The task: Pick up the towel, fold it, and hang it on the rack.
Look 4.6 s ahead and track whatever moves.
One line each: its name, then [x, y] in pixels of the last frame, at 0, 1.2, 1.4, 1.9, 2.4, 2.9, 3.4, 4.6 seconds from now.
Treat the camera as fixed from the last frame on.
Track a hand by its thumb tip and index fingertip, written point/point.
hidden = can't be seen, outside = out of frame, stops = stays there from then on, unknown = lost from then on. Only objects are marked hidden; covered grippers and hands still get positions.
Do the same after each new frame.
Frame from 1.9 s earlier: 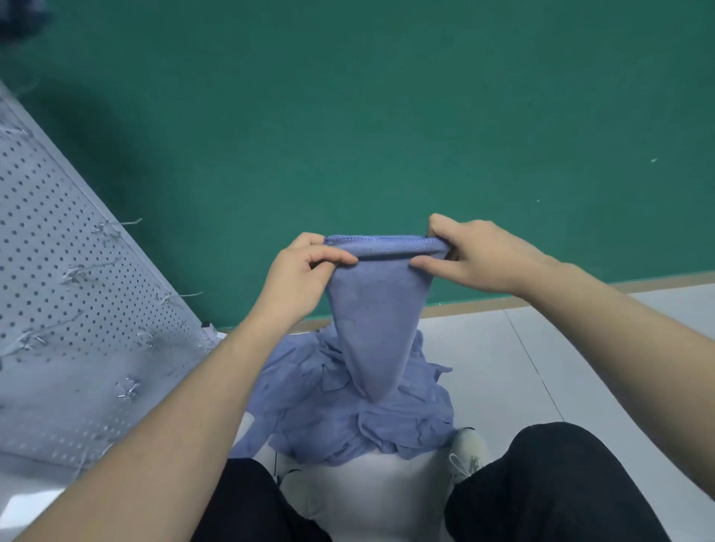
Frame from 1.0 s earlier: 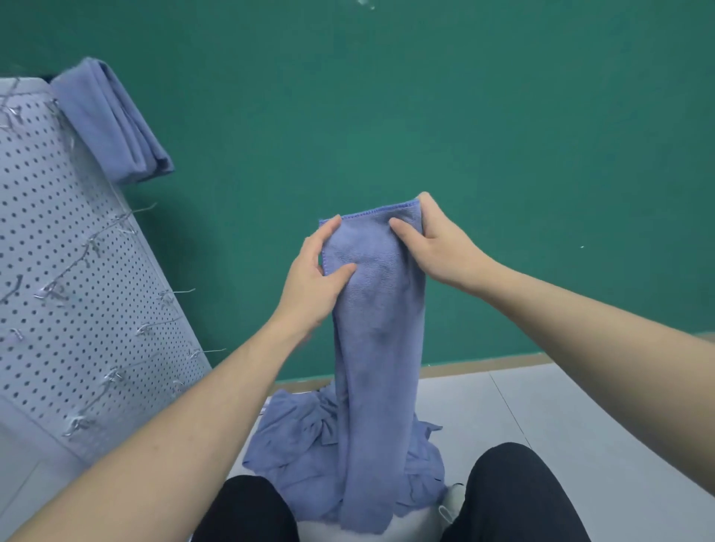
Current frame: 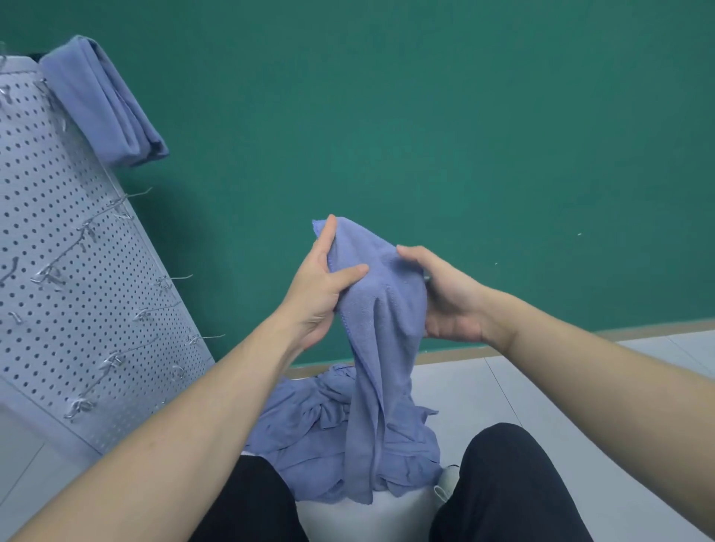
blue towel: [380, 330] [362, 347] [353, 344] [404, 360] [372, 343] [404, 347] [359, 352] [387, 358]
left hand: [366, 273]/[339, 221] [345, 280]/[343, 255] [338, 278]/[327, 255] [369, 319]/[372, 302] [359, 291]/[346, 258] [359, 320]/[357, 305] [345, 292]/[344, 278] [356, 298]/[358, 284]
right hand: [389, 260]/[366, 286] [379, 269]/[373, 257] [373, 303]/[360, 292] [391, 281]/[376, 275] [397, 285]/[381, 309] [402, 268]/[413, 279] [385, 307]/[375, 268] [392, 281]/[401, 288]

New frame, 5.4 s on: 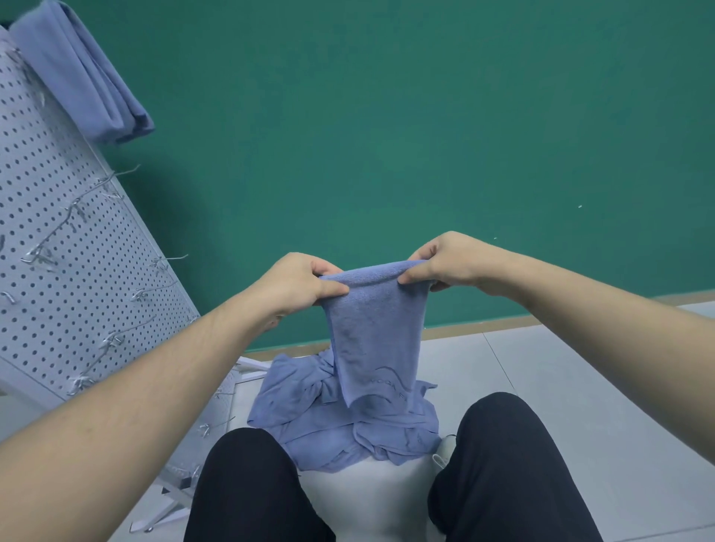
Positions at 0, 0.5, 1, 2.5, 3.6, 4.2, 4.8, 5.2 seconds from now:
blue towel: [377, 330] [381, 305] [383, 340] [364, 301] [335, 303] [246, 230] [105, 127] [59, 60]
left hand: [347, 289]/[350, 288] [344, 244]/[344, 251] [359, 264]/[344, 264] [342, 243]/[356, 242] [230, 284]/[226, 274] [211, 193]/[214, 176] [36, 64]/[26, 41] [0, 9]/outside
right hand: [398, 281]/[402, 281] [413, 226]/[403, 237] [375, 271]/[388, 256] [380, 261]/[389, 249] [313, 290]/[314, 287] [224, 205]/[240, 182] [116, 90]/[97, 57] outside

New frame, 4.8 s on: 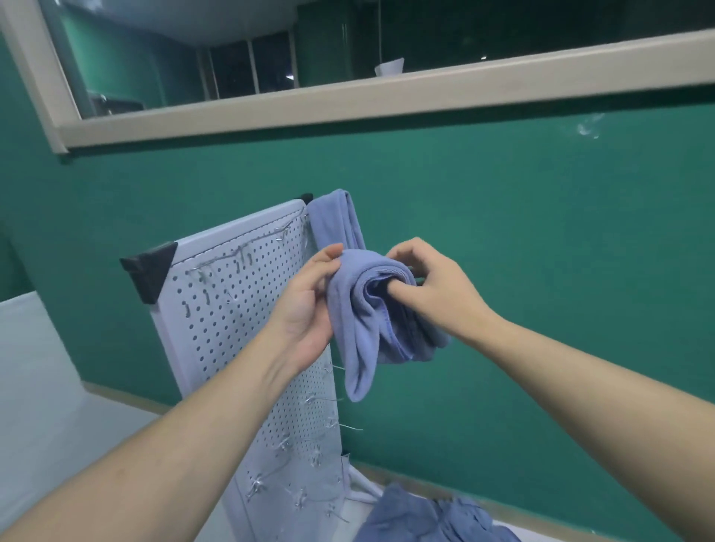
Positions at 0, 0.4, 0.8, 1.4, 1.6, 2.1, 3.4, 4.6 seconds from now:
blue towel: [374, 313] [348, 248] [335, 219] [346, 227] [334, 237] [324, 245] [317, 236] [301, 261]
left hand: [347, 266]/[346, 251] [328, 218]/[303, 193] [324, 213]/[292, 187] [321, 211]/[302, 201] [303, 201]/[323, 214] [312, 220]/[308, 222] [312, 256]/[289, 229] [451, 479]/[457, 478]
right hand: [390, 285]/[388, 265] [362, 200]/[354, 191] [347, 173]/[339, 166] [352, 180]/[353, 175] [332, 182]/[329, 178] [320, 190]/[314, 192] [302, 241]/[318, 236] [515, 474]/[518, 484]

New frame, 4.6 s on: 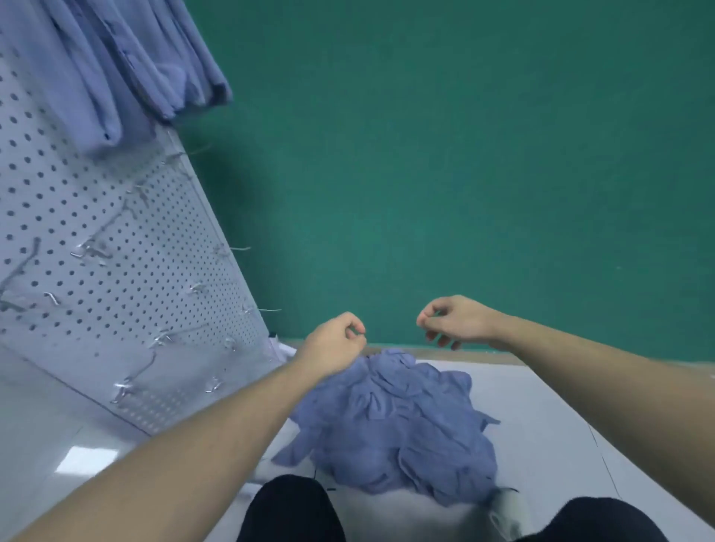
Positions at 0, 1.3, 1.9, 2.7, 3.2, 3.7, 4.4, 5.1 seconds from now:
blue towel: hidden [406, 380] [437, 403] [443, 413] [426, 389] [426, 389] [437, 405] [440, 397]
left hand: [358, 338]/[364, 336] [395, 390]/[395, 368] [411, 352]/[409, 357] [443, 371]/[441, 375] [407, 337]/[405, 339] [383, 344]/[390, 353] [384, 349]/[385, 354] [424, 357]/[428, 357]
right hand: [422, 322]/[425, 330] [418, 366]/[419, 363] [418, 361]/[430, 363] [443, 375]/[448, 359] [459, 387]/[488, 385] [503, 350]/[504, 353] [508, 358]/[512, 359] [458, 354]/[462, 354]

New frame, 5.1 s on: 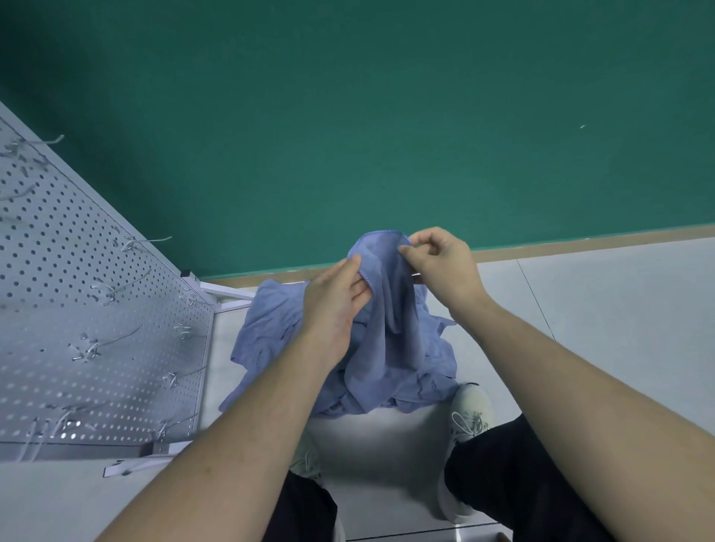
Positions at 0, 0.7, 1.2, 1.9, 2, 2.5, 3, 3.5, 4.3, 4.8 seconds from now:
blue towel: [385, 307] [381, 325] [376, 334] [376, 317] [372, 317] [374, 318] [388, 313] [384, 297] [468, 240] [461, 283]
left hand: [360, 262]/[367, 262] [370, 263]/[383, 262] [363, 252]/[372, 251] [336, 244]/[348, 261] [326, 242]/[339, 258] [345, 247]/[344, 247] [358, 262]/[372, 251] [324, 232]/[357, 229] [362, 114]/[330, 70] [315, 76]/[345, 11]
right hand: [403, 251]/[407, 249] [374, 255]/[374, 261] [368, 259]/[345, 257] [374, 272]/[400, 239] [377, 285]/[395, 256] [393, 267]/[430, 278] [427, 245]/[447, 249] [440, 228]/[467, 218] outside outside

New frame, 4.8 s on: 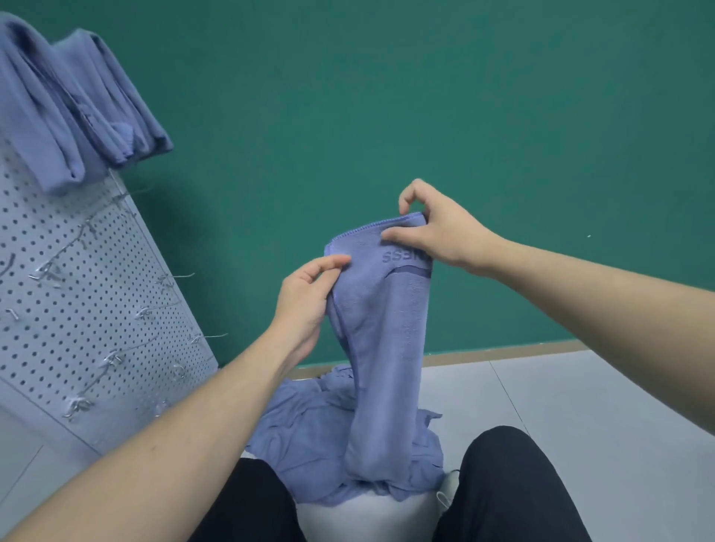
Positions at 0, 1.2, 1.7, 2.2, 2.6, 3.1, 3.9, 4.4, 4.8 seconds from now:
blue towel: [385, 335] [363, 343] [394, 345] [389, 340] [397, 353] [357, 343] [378, 332] [372, 337] [380, 335]
left hand: [339, 270]/[348, 258] [328, 270]/[306, 260] [353, 283]/[353, 255] [352, 292]/[353, 297] [362, 279]/[367, 276] [330, 268]/[340, 271] [338, 270]/[339, 273] [337, 285]/[339, 267] [337, 286]/[339, 264]
right hand: [381, 234]/[404, 216] [379, 285]/[372, 277] [387, 259]/[377, 277] [386, 259]/[382, 268] [392, 264]/[382, 282] [380, 280]/[380, 285] [401, 262]/[417, 250] [389, 261]/[387, 267] [407, 271]/[398, 254]

